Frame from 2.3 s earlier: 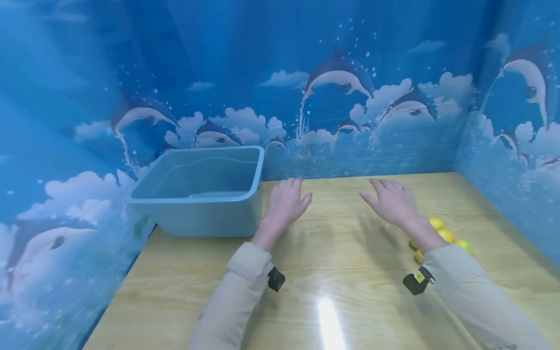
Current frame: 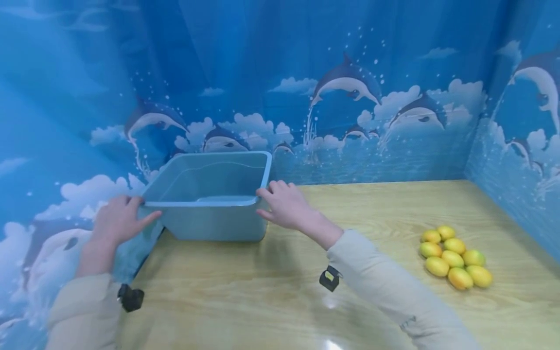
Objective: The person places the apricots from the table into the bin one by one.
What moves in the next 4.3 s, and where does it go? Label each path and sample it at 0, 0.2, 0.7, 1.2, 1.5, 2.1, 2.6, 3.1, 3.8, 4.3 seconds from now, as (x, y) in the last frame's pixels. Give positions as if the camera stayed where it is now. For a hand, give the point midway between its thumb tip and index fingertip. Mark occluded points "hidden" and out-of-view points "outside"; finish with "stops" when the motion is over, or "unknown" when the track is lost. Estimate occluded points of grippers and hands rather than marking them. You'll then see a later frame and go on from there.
light blue plastic bin: (210, 194) (211, 194) (212, 195) (218, 195) (223, 195) (234, 194) (249, 193) (264, 193) (282, 192) (295, 192)
left hand: (150, 206) (150, 206) (151, 205) (158, 207) (165, 209) (178, 204) (191, 200) (205, 201) (226, 204) (240, 208)
right hand: (255, 203) (254, 204) (254, 203) (260, 203) (267, 202) (282, 201) (297, 201) (313, 201) (337, 200) (353, 199)

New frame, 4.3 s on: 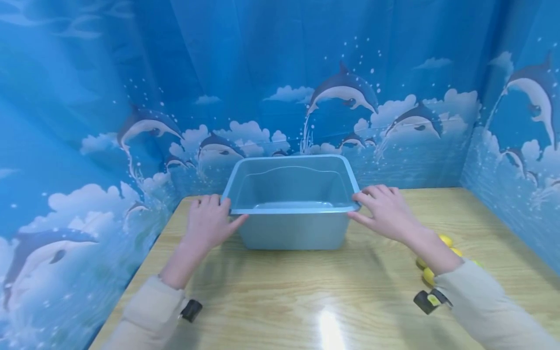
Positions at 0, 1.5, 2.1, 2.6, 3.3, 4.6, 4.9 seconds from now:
light blue plastic bin: (291, 200) (321, 213) (322, 220) stops
left hand: (234, 217) (260, 234) (258, 241) (257, 241) (257, 245) (269, 252) (269, 253)
right hand: (350, 207) (392, 225) (396, 235) (396, 236) (400, 238) (436, 245) (453, 248)

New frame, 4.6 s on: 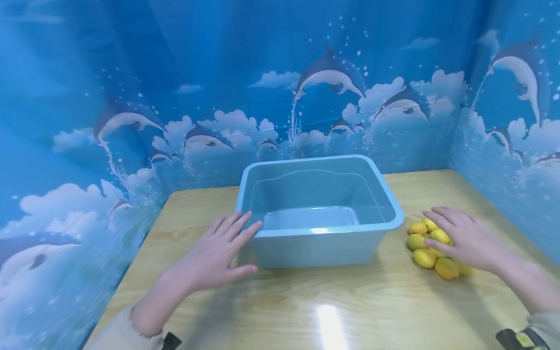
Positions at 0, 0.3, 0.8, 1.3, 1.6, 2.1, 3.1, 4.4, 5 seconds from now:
yellow-green apricot: hidden (459, 246) (459, 246) (459, 246) (459, 246) (459, 243) (459, 217) (393, 154) (365, 164)
right hand: (424, 229) (441, 231) (462, 240) (464, 245) (457, 245) (456, 244) (457, 222) (391, 157) (364, 156)

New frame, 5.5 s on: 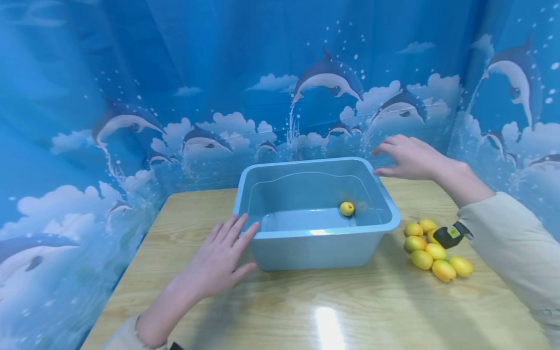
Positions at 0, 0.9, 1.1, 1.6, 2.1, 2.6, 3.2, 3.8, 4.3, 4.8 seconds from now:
yellow apricot: (434, 236) (434, 236) (434, 236) (434, 236) (434, 236) (442, 237) (450, 230) (424, 203) (407, 186) (390, 167)
right hand: (375, 167) (432, 210) (439, 216) (445, 233) (439, 239) (436, 239) (447, 230) (419, 206) (402, 187) (386, 169)

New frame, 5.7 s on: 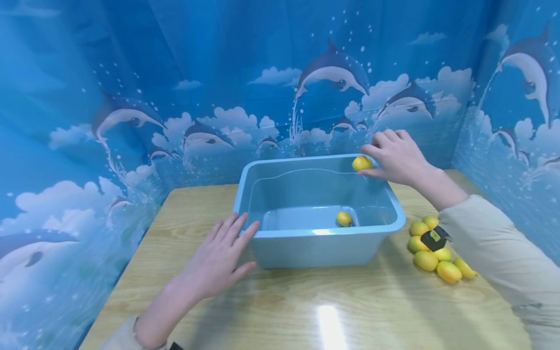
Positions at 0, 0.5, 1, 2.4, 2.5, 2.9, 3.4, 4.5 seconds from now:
yellow apricot: (362, 163) (348, 221) stops
yellow apricot: (431, 223) (431, 223) (431, 223) (433, 224) (434, 223) (434, 224) (439, 213) (421, 176)
right hand: (362, 164) (382, 171) (424, 193) (433, 227) (433, 227) (431, 226) (437, 216) (421, 179)

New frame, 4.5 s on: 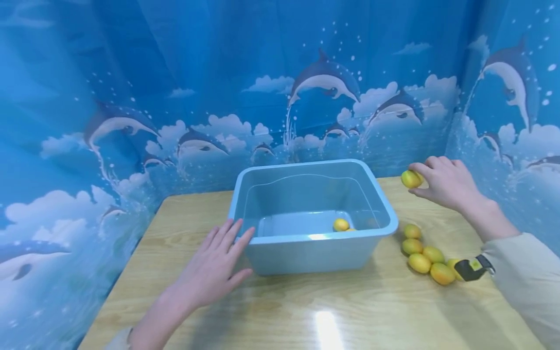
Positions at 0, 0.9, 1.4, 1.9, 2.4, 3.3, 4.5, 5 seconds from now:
yellow apricot: (411, 179) (383, 164) (367, 163) (343, 211) stops
yellow apricot: (412, 232) (412, 232) (412, 232) (412, 232) (412, 232) (412, 232) (408, 228) (410, 219)
right hand: (411, 183) (383, 169) (366, 167) (361, 167) (389, 183) (412, 224) (406, 229) (409, 221)

